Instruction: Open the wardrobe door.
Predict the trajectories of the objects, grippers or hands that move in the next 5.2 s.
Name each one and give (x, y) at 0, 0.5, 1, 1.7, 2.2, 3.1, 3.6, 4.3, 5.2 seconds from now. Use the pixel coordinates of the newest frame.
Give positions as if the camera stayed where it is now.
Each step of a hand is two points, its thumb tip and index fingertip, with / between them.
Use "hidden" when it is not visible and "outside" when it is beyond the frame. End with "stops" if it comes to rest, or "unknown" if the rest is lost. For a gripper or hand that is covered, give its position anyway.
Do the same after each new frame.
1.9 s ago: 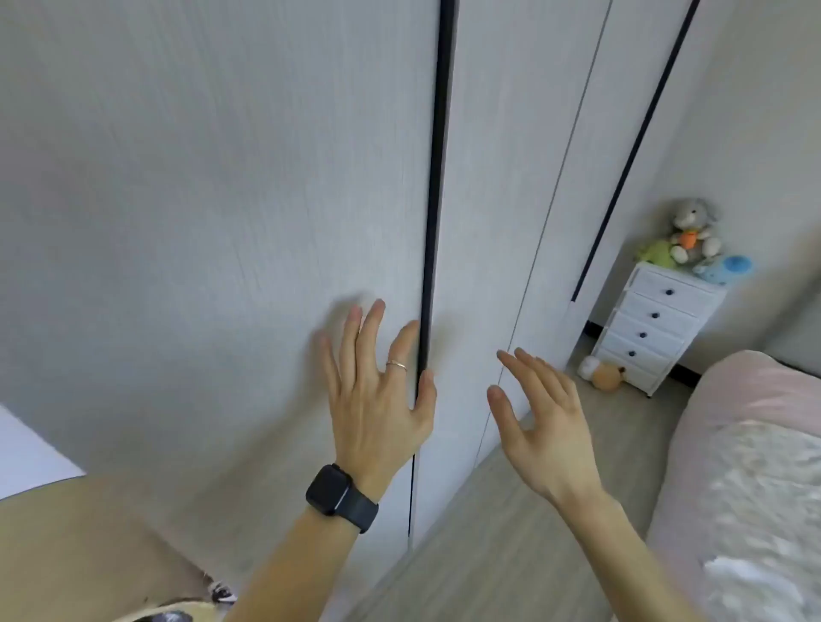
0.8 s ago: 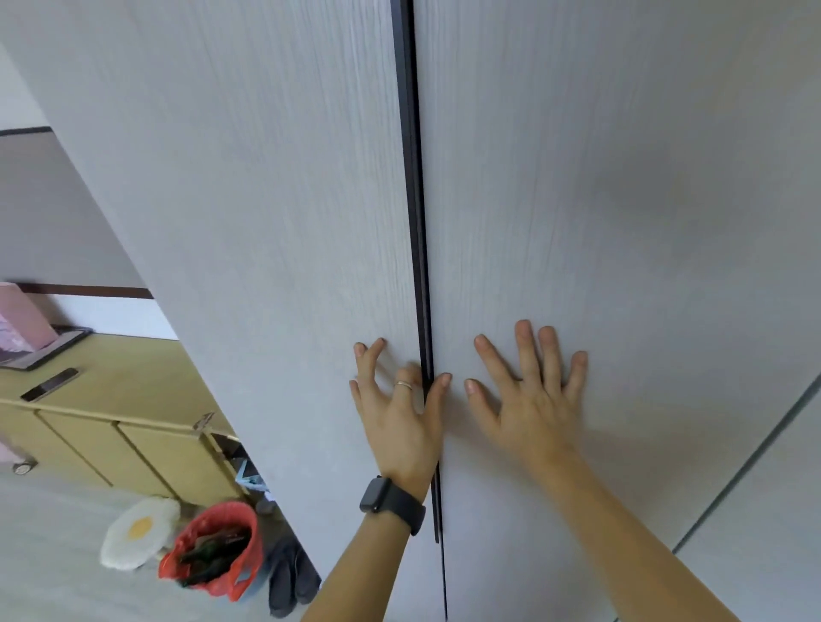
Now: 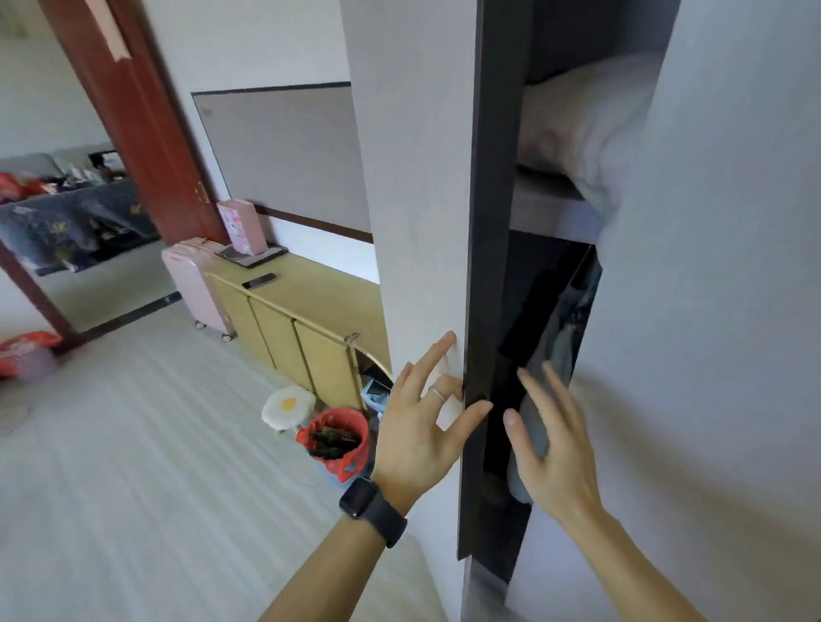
wardrobe door with long black handle: (430, 282) (350, 337) (294, 278) (366, 346) stops
plain wardrobe door without handle: (706, 333) (706, 333) (706, 333) (706, 333) (706, 333) (770, 329) (741, 387) outside outside
left hand: (485, 399)/(464, 398) (319, 430)/(296, 403) (228, 401)/(195, 368) (304, 436)/(299, 409) (553, 383)/(548, 345) (583, 361)/(596, 351) (588, 440)/(616, 428) outside outside
right hand: (511, 412)/(520, 368) (343, 474)/(341, 421) (267, 456)/(255, 392) (376, 454)/(365, 418) (633, 418)/(636, 379) (653, 362)/(717, 316) (608, 462)/(673, 430) outside unknown

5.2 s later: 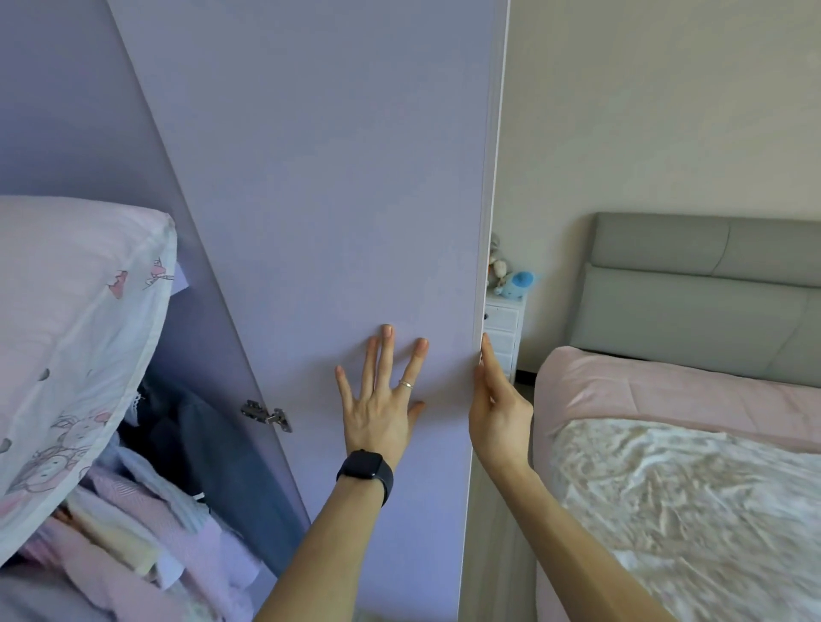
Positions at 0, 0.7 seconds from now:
plain wardrobe door without handle: (353, 269) (348, 344)
left hand: (420, 401)/(411, 338) (231, 586)/(193, 543)
right hand: (484, 373)/(490, 334) (287, 560)/(269, 530)

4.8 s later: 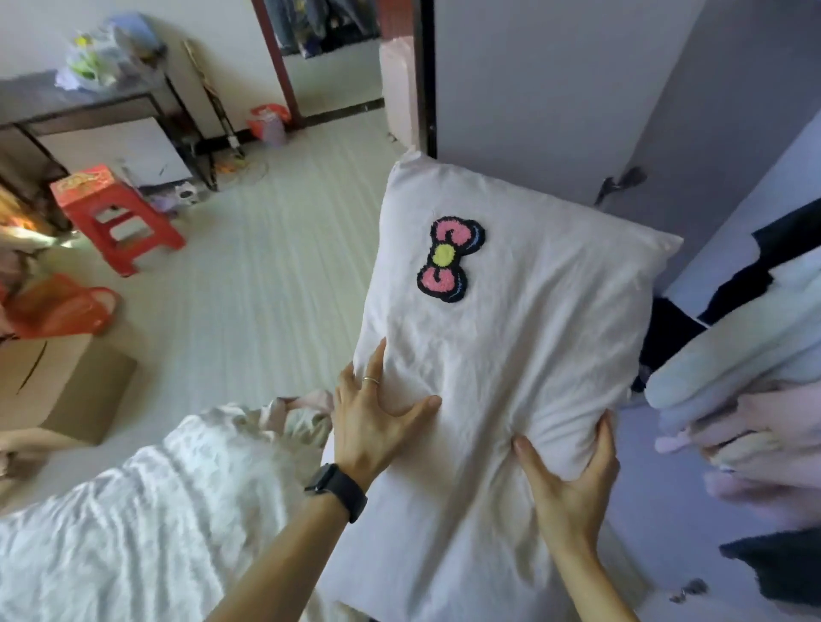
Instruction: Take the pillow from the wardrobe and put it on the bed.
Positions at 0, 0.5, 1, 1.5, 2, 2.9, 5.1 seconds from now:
pale pink pillow with bow: (494, 391) (336, 418) (245, 325) (173, 271) (135, 235) outside outside
left hand: (436, 398)/(381, 336) (289, 418)/(245, 412) (200, 313)/(154, 332) (136, 262)/(92, 295) (95, 232)/(60, 276) outside outside
right hand: (510, 442)/(595, 407) (371, 417)/(419, 356) (260, 309)/(301, 254) (189, 249)/(195, 207) (136, 225)/(135, 201) outside outside

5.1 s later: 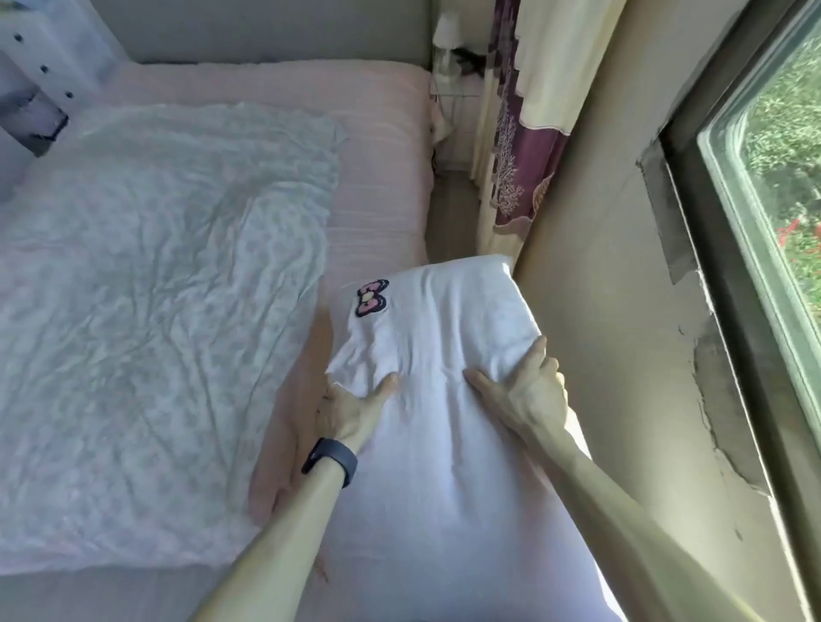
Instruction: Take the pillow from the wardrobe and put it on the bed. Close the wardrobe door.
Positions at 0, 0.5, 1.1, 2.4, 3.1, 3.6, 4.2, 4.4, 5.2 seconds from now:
pale pink pillow with bow: (443, 430) (410, 274) (390, 103) (341, 32) (331, 56) (327, 49) (330, 59) stops
left hand: (398, 371)/(338, 369) (370, 229)/(326, 252) (351, 67)/(307, 95) (311, 16)/(290, 49) (318, 51)/(307, 83) (320, 52)/(300, 61) (328, 56)/(311, 63) (361, 62)/(341, 66) (344, 26)/(329, 42)
right hand: (470, 369)/(545, 340) (427, 231)/(471, 221) (396, 67)/(430, 52) (335, 8)/(348, 5) (327, 40)/(328, 31) (329, 37)/(324, 27) (335, 50)/(327, 43) (354, 50)/(350, 42) outside

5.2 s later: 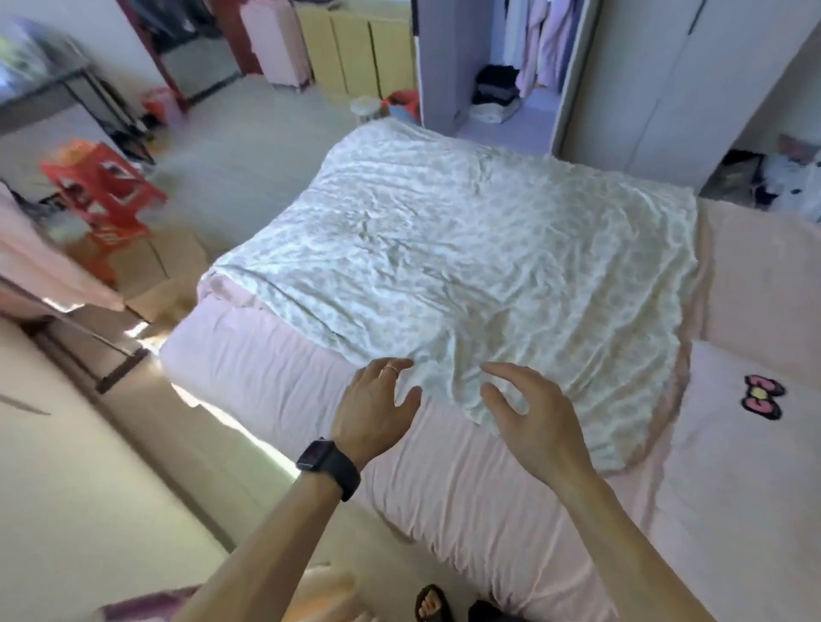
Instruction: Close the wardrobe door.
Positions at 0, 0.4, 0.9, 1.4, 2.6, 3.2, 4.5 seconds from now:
left hand: (417, 385)/(409, 360) (150, 325)/(133, 305) outside outside outside (140, 40)/(149, 35) outside
right hand: (483, 387)/(478, 367) (238, 265)/(222, 246) outside outside (13, 125)/(16, 117) (152, 43)/(158, 35) outside

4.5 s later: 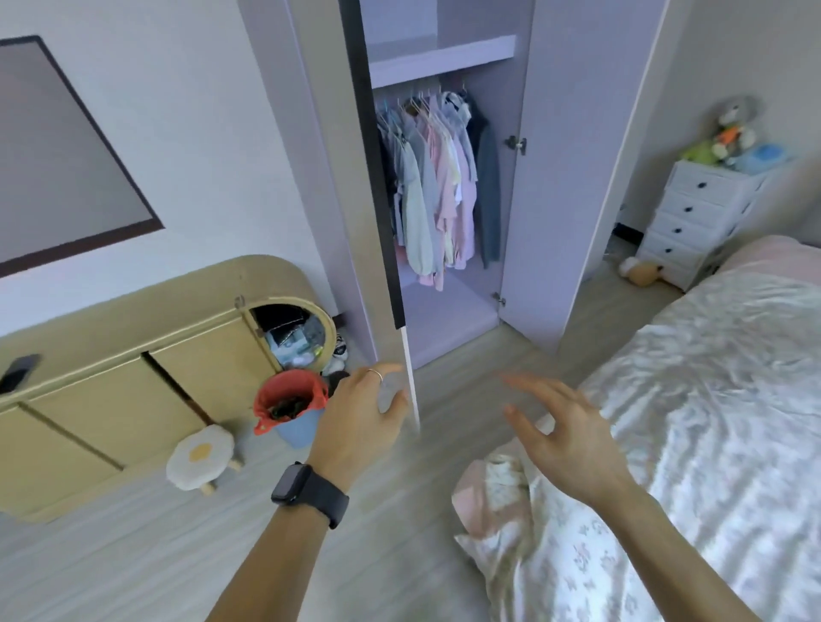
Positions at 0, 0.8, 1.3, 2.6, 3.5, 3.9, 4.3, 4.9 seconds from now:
wardrobe door with long black handle: (594, 182) (594, 182) (594, 182) (594, 182) (594, 182) (594, 182) (594, 182) (509, 19)
left hand: (402, 391)/(403, 369) (514, 308)/(526, 302) (629, 284)/(640, 285) (766, 181)/(771, 182) (669, 117)/(669, 115) (625, 90)/(623, 81) (625, 44)/(618, 33) (624, 11)/(617, 20)
right hand: (510, 409)/(503, 382) (558, 340)/(570, 327) (650, 310)/(666, 303) (789, 178)/(799, 177) (705, 100)/(702, 98) (657, 92)/(649, 88) (640, 32)/(636, 22) outside

